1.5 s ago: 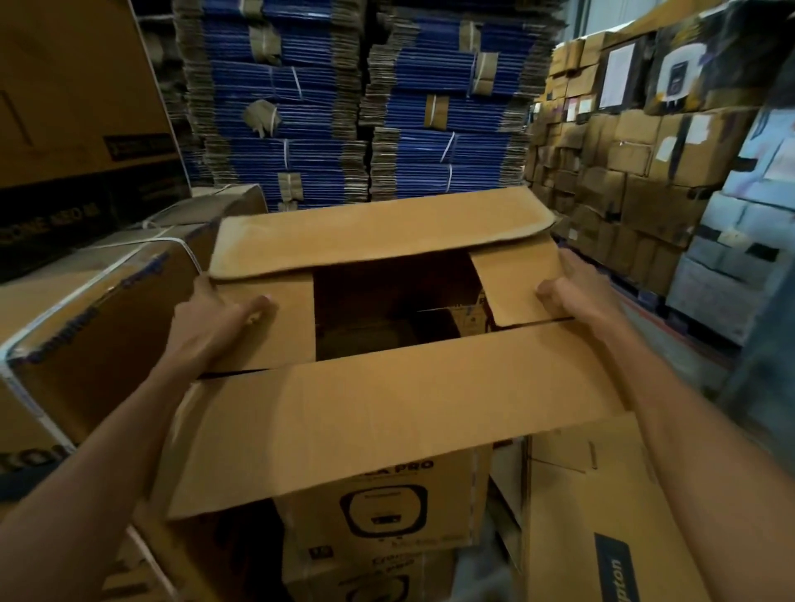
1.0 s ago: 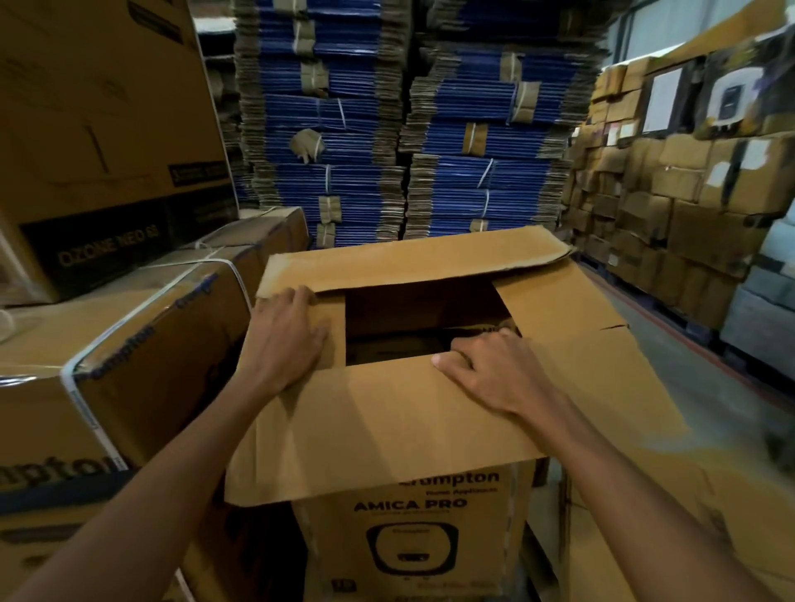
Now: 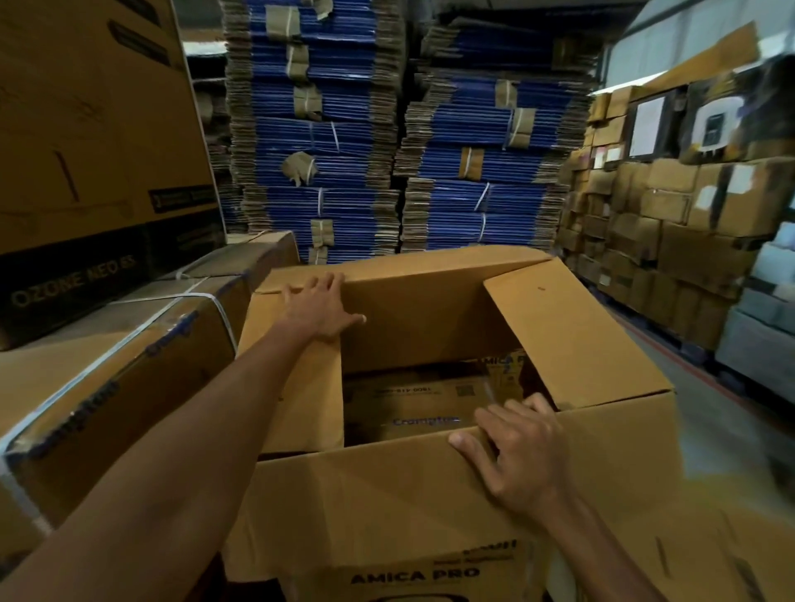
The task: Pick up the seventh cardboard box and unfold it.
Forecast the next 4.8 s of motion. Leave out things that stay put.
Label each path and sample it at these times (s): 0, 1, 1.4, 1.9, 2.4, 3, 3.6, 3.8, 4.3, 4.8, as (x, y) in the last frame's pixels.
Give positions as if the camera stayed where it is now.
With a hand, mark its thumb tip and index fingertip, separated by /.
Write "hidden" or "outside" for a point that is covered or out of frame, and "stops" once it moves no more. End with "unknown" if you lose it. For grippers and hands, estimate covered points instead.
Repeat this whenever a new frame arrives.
brown cardboard box with torn flap edges: (447, 397) (424, 386) (420, 391) (400, 387) (399, 394) (421, 403) (463, 404) (465, 409) (451, 463) (417, 391)
left hand: (366, 315)/(342, 269) (211, 319)/(214, 285) (208, 387)/(214, 409) (223, 383)/(229, 414) (226, 388)/(232, 419) (259, 378)/(263, 401) (344, 376)/(344, 385) (360, 380)/(367, 404) (374, 387)/(417, 407) (361, 380)/(382, 378)
right hand: (459, 423)/(478, 430) (448, 391)/(466, 395) (443, 386)/(465, 404) (456, 349)/(491, 364) (569, 334)/(606, 319) (479, 389)/(483, 373) (545, 447)/(539, 439) (544, 378)/(540, 374) (461, 257)/(432, 303) (407, 311)/(391, 344)

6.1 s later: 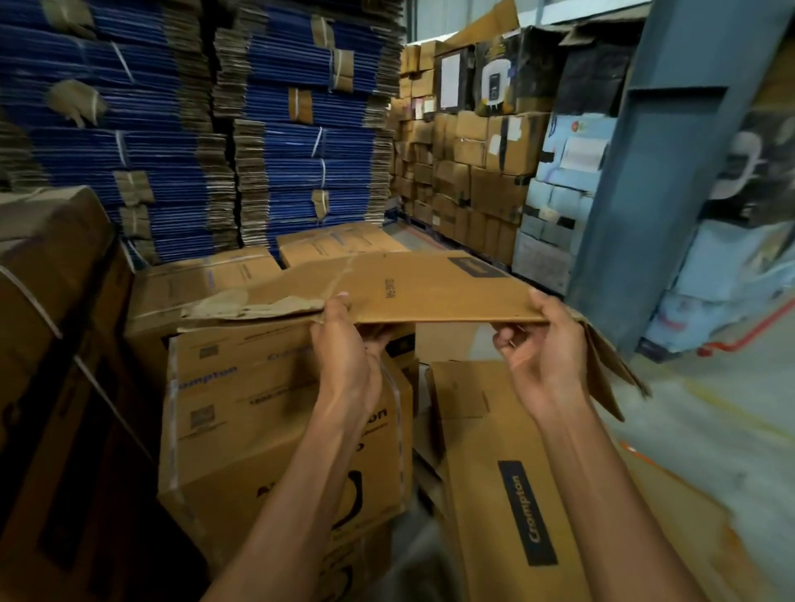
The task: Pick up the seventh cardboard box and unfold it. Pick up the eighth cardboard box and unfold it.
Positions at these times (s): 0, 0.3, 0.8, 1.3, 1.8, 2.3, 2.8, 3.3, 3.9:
brown cardboard box with torn flap edges: (416, 288) (485, 294) (567, 401) (563, 479) (561, 484) (551, 453) stops
left hand: (349, 299)/(349, 295) (453, 314)/(442, 309) (586, 450)/(567, 430) (578, 599)/(567, 592) outside outside outside outside outside
right hand: (525, 296)/(522, 297) (637, 309)/(638, 307) (708, 434)/(717, 431) (677, 587)/(689, 593) outside outside outside outside outside

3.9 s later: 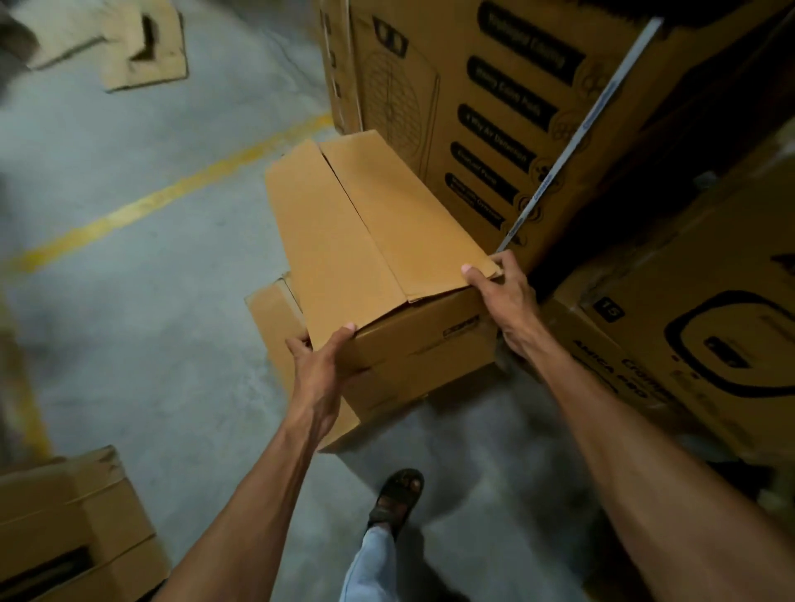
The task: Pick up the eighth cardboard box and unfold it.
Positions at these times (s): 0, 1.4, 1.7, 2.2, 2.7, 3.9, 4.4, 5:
brown ceiling fan cardboard box: (385, 261) outside outside outside outside outside outside outside

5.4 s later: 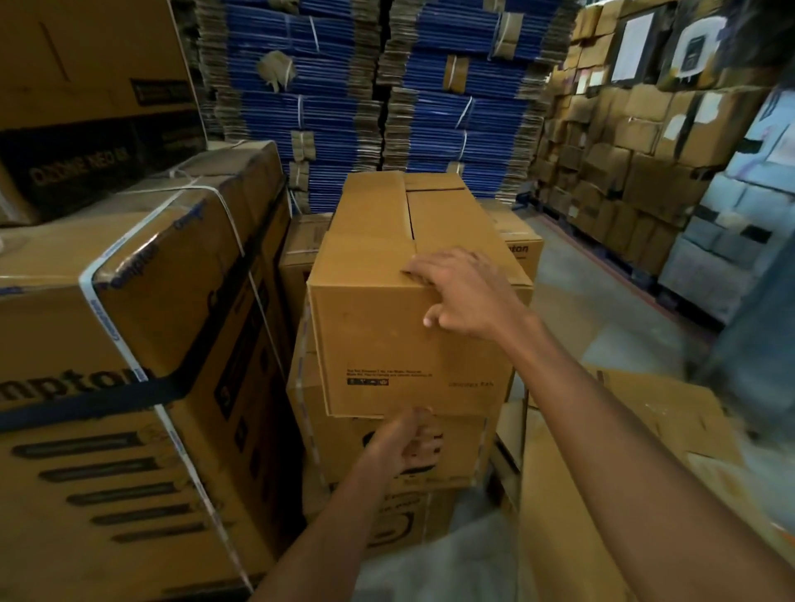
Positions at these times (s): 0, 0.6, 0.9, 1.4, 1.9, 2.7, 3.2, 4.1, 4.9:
brown ceiling fan cardboard box: (416, 292) (413, 280) (428, 290) (431, 294) (435, 293) (429, 294) (425, 294) (423, 288) (430, 302)
left hand: (425, 420)/(434, 421) (408, 259)/(405, 252) (430, 255)/(420, 251) (455, 264)/(436, 242) (483, 276)/(459, 242) (465, 248)/(441, 207) (467, 236)/(436, 196) (514, 266)/(485, 249) (414, 252)/(416, 247)
right hand: (421, 316)/(402, 256) (408, 295)/(411, 277) (429, 269)/(438, 265) (464, 234)/(471, 242) (482, 197)/(492, 211) (514, 176)/(529, 169) (509, 173)/(531, 168) (478, 265)/(474, 273) (454, 298)/(444, 279)

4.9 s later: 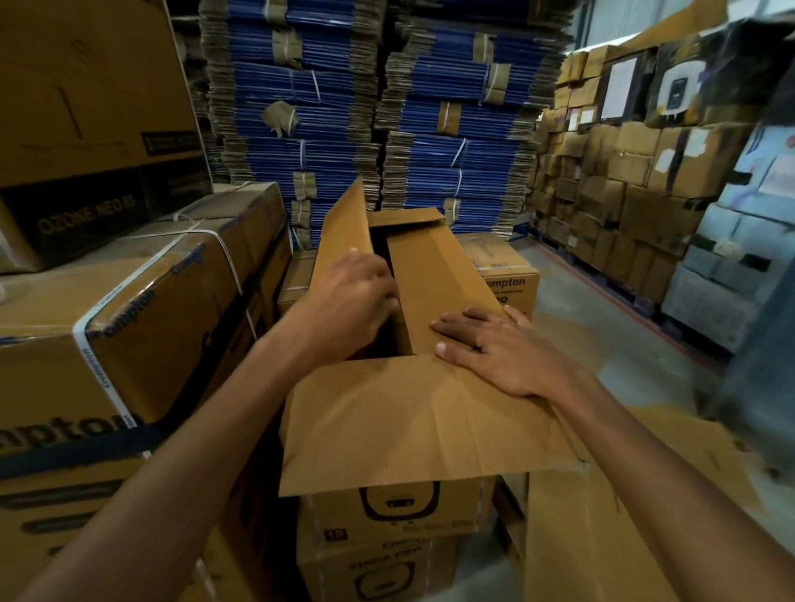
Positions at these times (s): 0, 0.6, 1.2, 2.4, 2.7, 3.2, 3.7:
brown ceiling fan cardboard box: (416, 348) (376, 348) (429, 327) (452, 330) (447, 326) (459, 332) (452, 343)
left hand: (398, 300)/(401, 293) (298, 342)/(324, 326) (398, 340)/(411, 324) (393, 319)/(365, 310) (303, 277)/(272, 257) (309, 308)/(254, 280) (299, 319)/(250, 282)
right hand: (439, 344)/(431, 322) (448, 344)/(437, 310) (384, 354)/(391, 333) (445, 323)/(456, 338) (453, 331)/(466, 345) (461, 316)/(472, 338) (428, 259)/(436, 222)

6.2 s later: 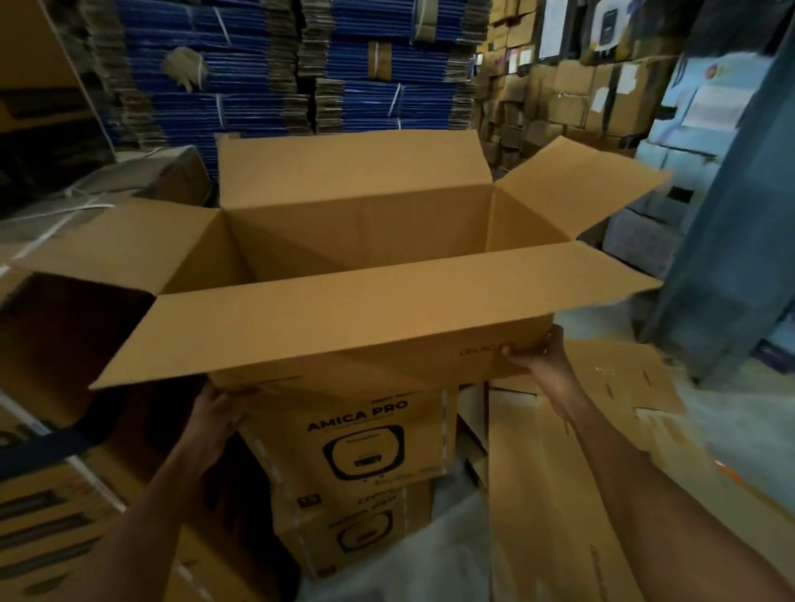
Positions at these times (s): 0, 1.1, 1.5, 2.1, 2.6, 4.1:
brown ceiling fan cardboard box: (366, 273) (384, 304) (380, 310) (368, 296) (366, 298) (357, 255)
left hand: (255, 391)/(245, 372) (232, 299)/(205, 294) (242, 280)/(205, 287) (237, 260)/(173, 241) (250, 215)/(203, 197) (226, 248)/(181, 185)
right hand: (501, 349)/(532, 326) (515, 266)/(524, 265) (513, 227)/(535, 228) (383, 297)/(381, 269) (350, 337)/(383, 331) (345, 324)/(379, 322)

